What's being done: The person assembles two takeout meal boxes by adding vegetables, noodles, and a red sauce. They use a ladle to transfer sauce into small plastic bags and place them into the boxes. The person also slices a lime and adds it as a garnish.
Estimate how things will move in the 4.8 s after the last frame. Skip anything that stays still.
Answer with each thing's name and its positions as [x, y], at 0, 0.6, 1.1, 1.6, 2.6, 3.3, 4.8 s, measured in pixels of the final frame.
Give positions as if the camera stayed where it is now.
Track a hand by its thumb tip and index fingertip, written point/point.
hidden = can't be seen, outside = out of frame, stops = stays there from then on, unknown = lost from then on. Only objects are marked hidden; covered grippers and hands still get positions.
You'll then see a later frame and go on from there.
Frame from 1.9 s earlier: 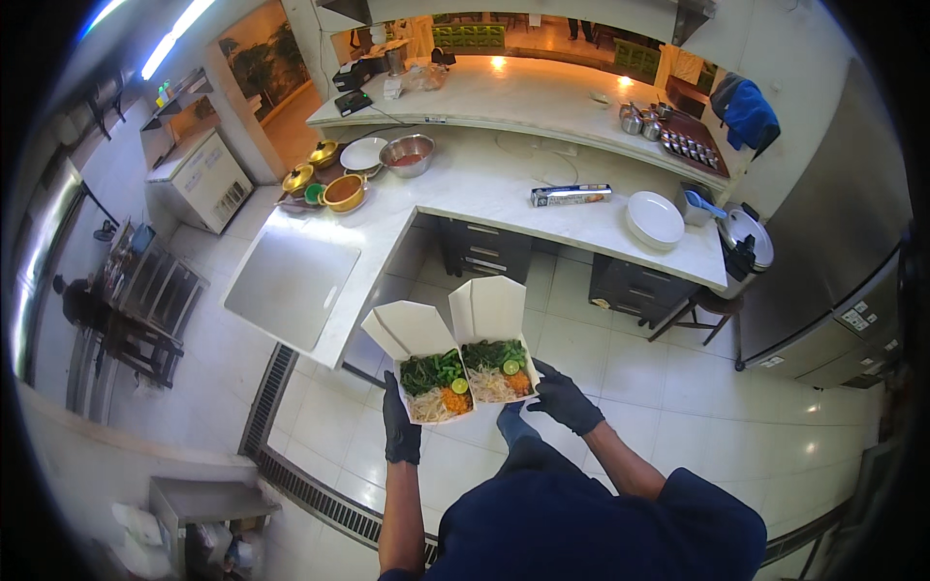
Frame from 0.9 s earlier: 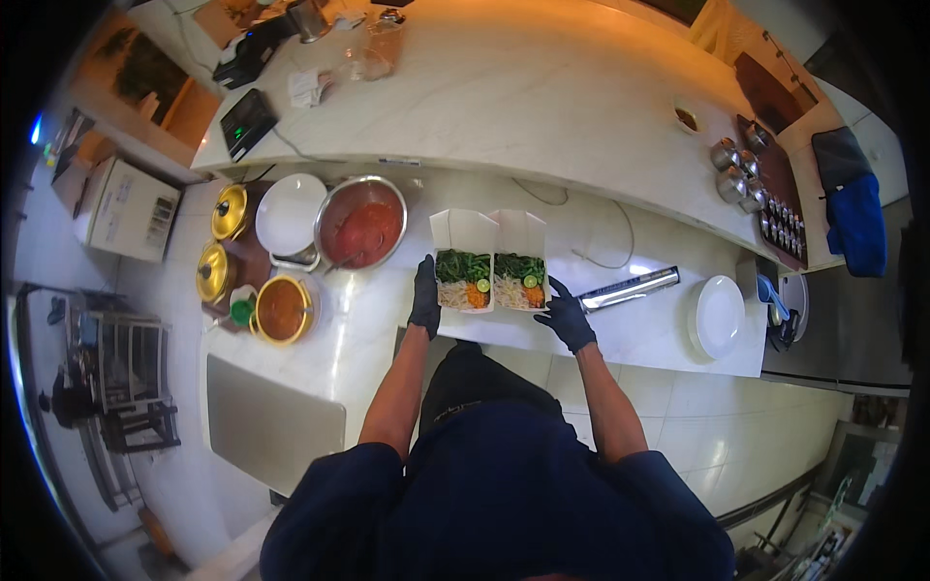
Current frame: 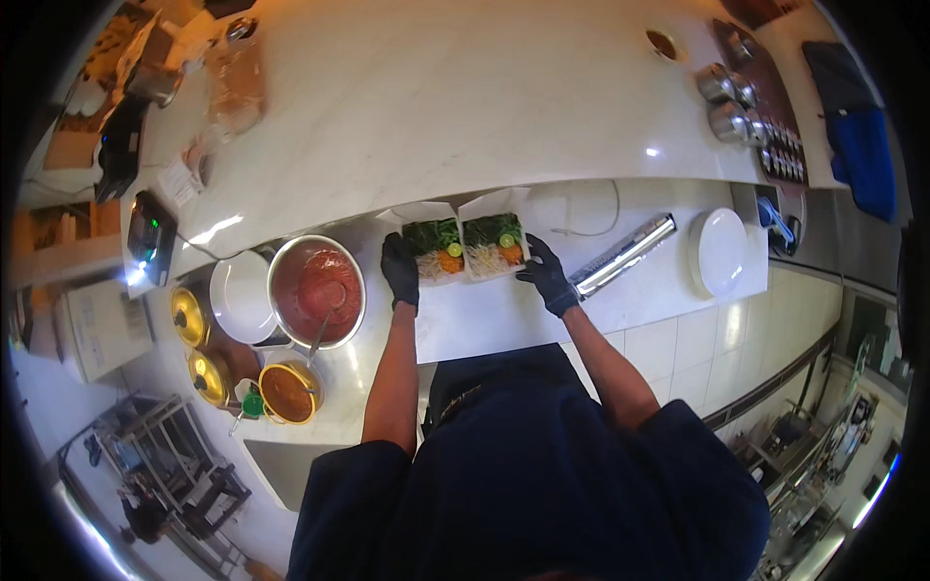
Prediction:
long foil wrap box: [623, 256] [631, 237] [676, 185] stops
pack of clear plastic bags: hidden hidden hidden hidden hidden [362, 208] [300, 411]
left hand: [397, 240]/[401, 241] [411, 306]/[407, 300] [500, 407]/[496, 401] [490, 447]/[482, 440] [437, 485]/[430, 480] [444, 476]/[438, 470] [342, 417]/[287, 410]
right hand: [528, 267]/[527, 238] [586, 260]/[628, 243] [639, 174]/[654, 163] [591, 345]/[577, 343] [397, 206]/[398, 195] [360, 200]/[353, 193] [310, 344]/[300, 334]

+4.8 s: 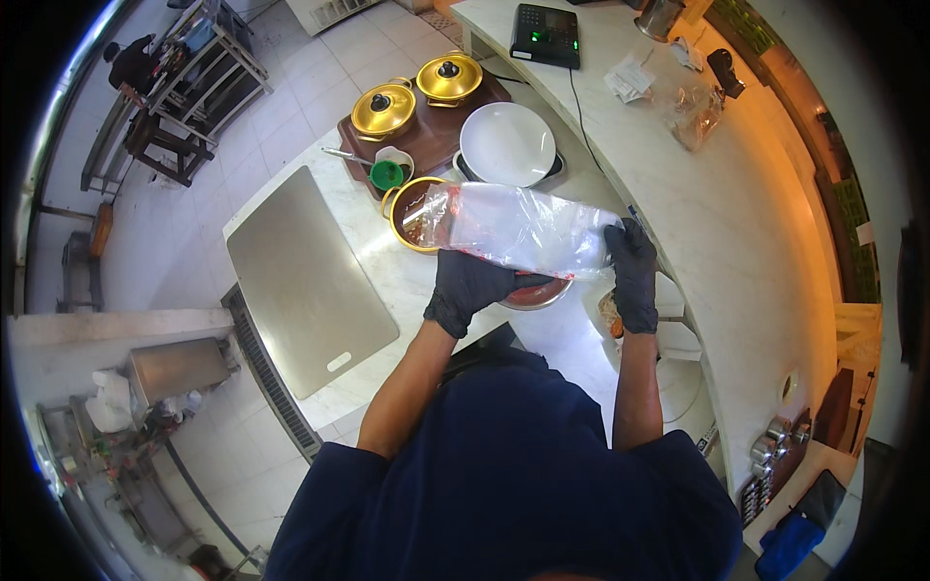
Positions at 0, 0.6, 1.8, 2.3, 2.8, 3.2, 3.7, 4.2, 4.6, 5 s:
pack of clear plastic bags: [511, 228] [497, 226] [471, 233] [413, 228] [444, 257] [431, 272] [387, 304] [381, 322] [386, 309] [401, 282]
small clear plastic bag: hidden hidden hidden [641, 281] hidden hidden hidden hidden hidden [542, 280]
left hand: [548, 281]/[525, 215] [518, 275]/[479, 204] [502, 276]/[466, 212] [350, 254]/[382, 220] [424, 281]/[421, 246] [432, 305]/[401, 265] [394, 343]/[365, 317] [400, 355]/[369, 330] [410, 335]/[395, 311] [386, 324]/[396, 321]
right hand: [607, 232]/[606, 219] [589, 245]/[600, 211] [582, 224]/[578, 208] [662, 245]/[645, 228] [531, 299]/[525, 284] [589, 234]/[597, 231] [572, 207]/[574, 206] [498, 190]/[499, 188] [528, 177]/[536, 165] [580, 228]/[569, 220]

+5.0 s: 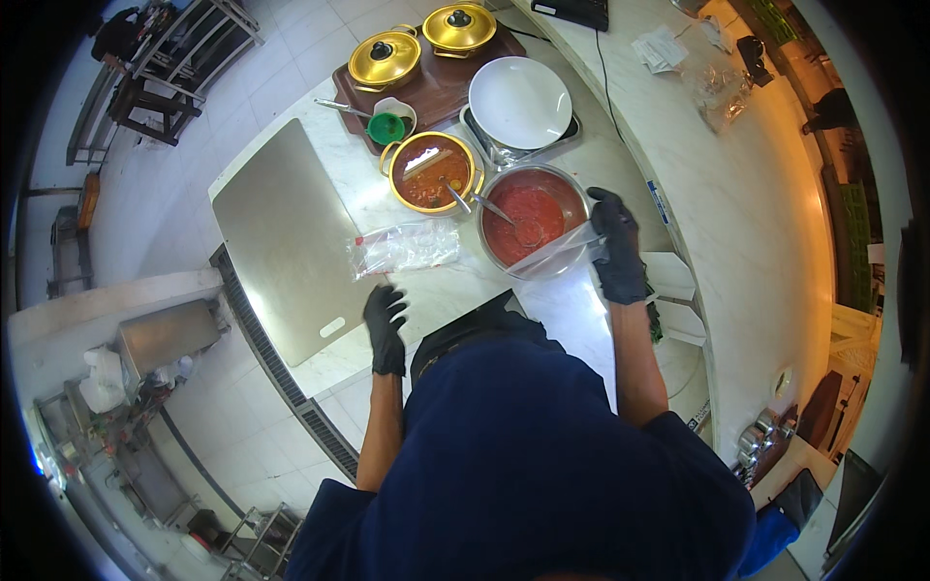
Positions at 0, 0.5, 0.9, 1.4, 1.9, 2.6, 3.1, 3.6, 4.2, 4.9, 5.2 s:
small clear plastic bag: [555, 253] [523, 247] [496, 244] [482, 225] [487, 247] [489, 254] [500, 262] [504, 257] [497, 258] [499, 235] [498, 241]
left hand: [383, 290]/[393, 285] [479, 255]/[483, 257] [456, 259]/[457, 264] [489, 247]/[480, 253] [484, 256]/[480, 257] [480, 249]/[486, 249] [492, 266]/[498, 260] [487, 248]/[480, 244] [492, 248]/[478, 253] [490, 256]/[493, 254] [490, 260]/[470, 221]
right hand: [600, 202]/[589, 192] [566, 221]/[558, 216] [554, 254]/[550, 250] [479, 272]/[486, 253] [506, 251]/[504, 237] [499, 244]/[503, 239] [512, 237]/[504, 227] [522, 246]/[521, 230] [507, 262]/[502, 256] [509, 258]/[512, 235] [509, 264]/[514, 241]

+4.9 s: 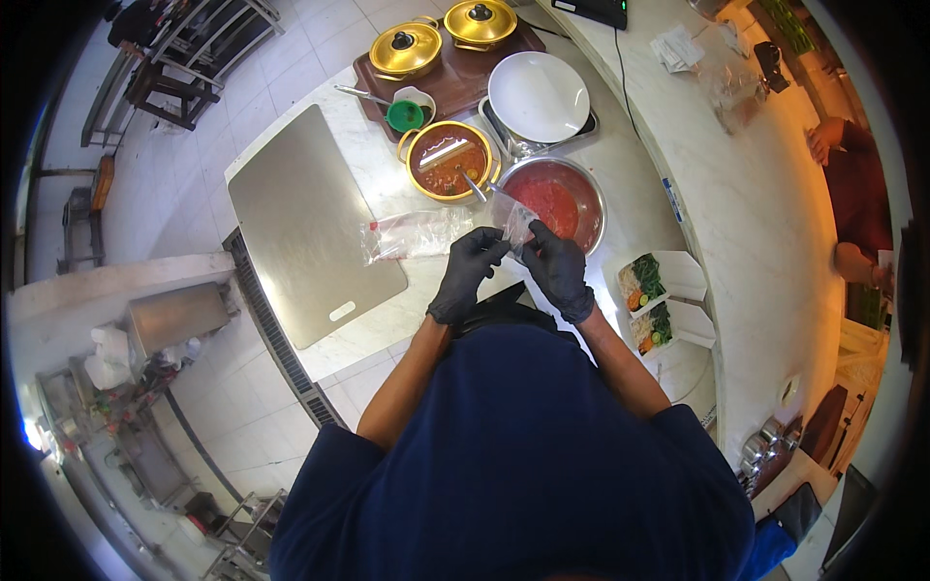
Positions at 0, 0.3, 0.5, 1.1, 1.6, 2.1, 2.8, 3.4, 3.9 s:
small clear plastic bag: [513, 224] [512, 229] [506, 255] [488, 253] [445, 263] [447, 256] [450, 256] [454, 254] [467, 240]
metal sauce ladle: [503, 193] [503, 193] [503, 193] [503, 193] [537, 203] [539, 219] [539, 218] [540, 207] [540, 247]
left hand: [504, 244]/[507, 242] [504, 248]/[485, 208] [512, 272]/[512, 224] [500, 270]/[491, 235] [465, 276]/[447, 246] [465, 270]/[449, 241] [468, 270]/[452, 239] [472, 269]/[457, 238] [482, 253]/[467, 221]
right hand: [522, 247]/[526, 224] [522, 253]/[528, 230] [514, 264]/[514, 246] [538, 206]/[541, 189] [549, 202]/[548, 196] [562, 227]/[562, 225] [573, 234]/[568, 223] [579, 233]/[573, 222] [571, 262]/[566, 268]

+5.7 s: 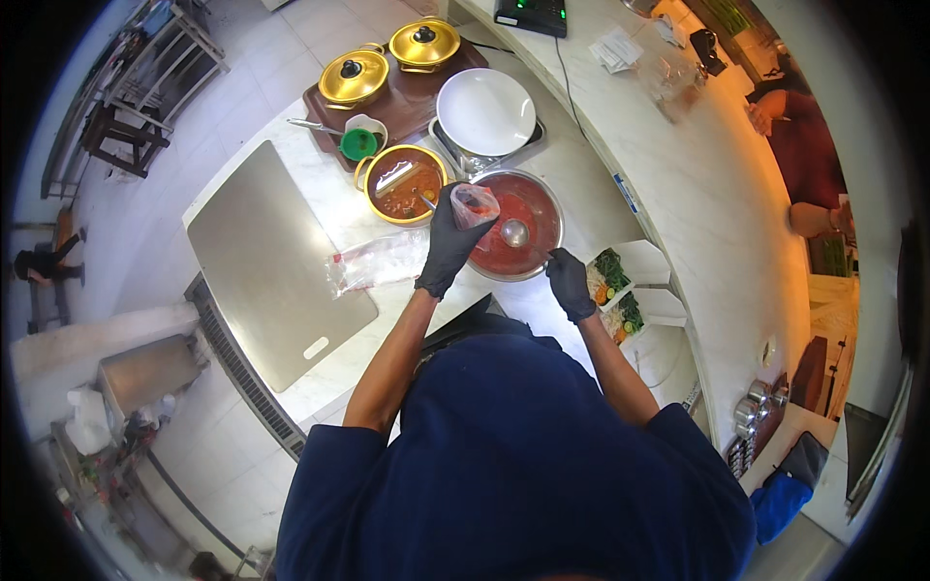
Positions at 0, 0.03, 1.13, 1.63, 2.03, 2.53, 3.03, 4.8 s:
small clear plastic bag: [474, 206] [473, 207] [490, 209] [495, 215] [502, 225] [448, 228] [416, 245] [457, 211]
metal sauce ladle: [525, 238] [525, 240] hidden hidden hidden [531, 241] [518, 206] [571, 230]
left hand: [498, 217]/[474, 186] [496, 219]/[473, 188] [456, 189]/[489, 180] [466, 197]/[491, 191] [499, 219]/[507, 204] [456, 243]/[450, 219] [388, 234]/[413, 226] [442, 204]/[458, 197]
right hand: [555, 259]/[553, 250] [551, 260]/[550, 250] [514, 242]/[503, 230] [523, 210]/[528, 167] [517, 221]/[507, 184] [545, 245]/[558, 231] [531, 236]/[528, 229] [586, 249]/[581, 251]

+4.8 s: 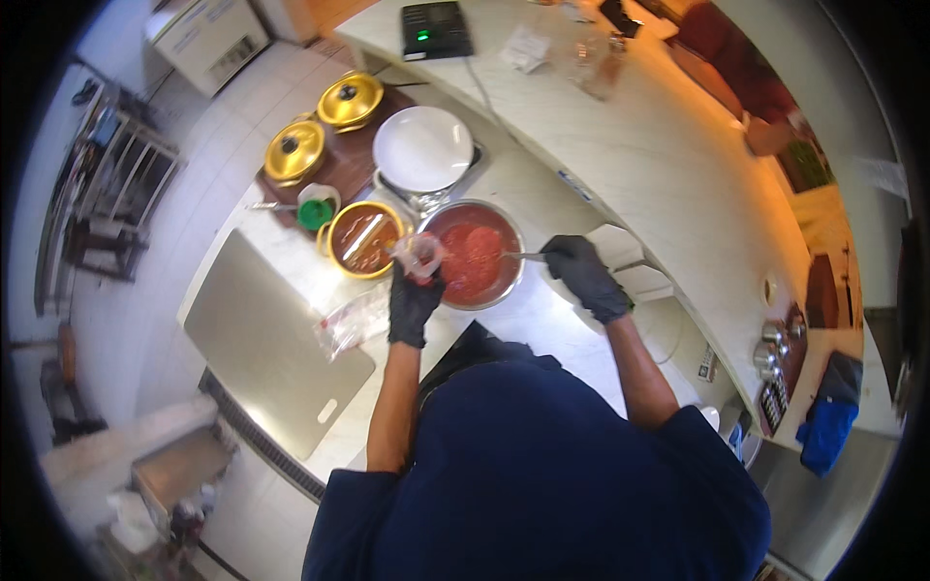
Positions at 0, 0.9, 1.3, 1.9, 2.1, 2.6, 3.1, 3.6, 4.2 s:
small clear plastic bag: [418, 257] [446, 235] [440, 238] [401, 261] [408, 256] [465, 248] [546, 260] [528, 269] [505, 248]
metal sauce ladle: [503, 251] [449, 235] [485, 215] [506, 277] [534, 292] [534, 292] [534, 292] [534, 292] hidden
left hand: [402, 255]/[416, 244] [419, 240]/[437, 233] [409, 237]/[433, 234] [389, 258]/[413, 252] [399, 252]/[425, 245] [460, 248]/[486, 248] [539, 243]/[562, 263] [526, 260]/[546, 270] [505, 244]/[528, 253]
right hand: [547, 258]/[545, 261] [519, 280]/[505, 255] [547, 263]/[541, 251] [496, 300]/[492, 290] [507, 313]/[512, 288] [523, 426]/[521, 421] [514, 427]/[507, 427] stops

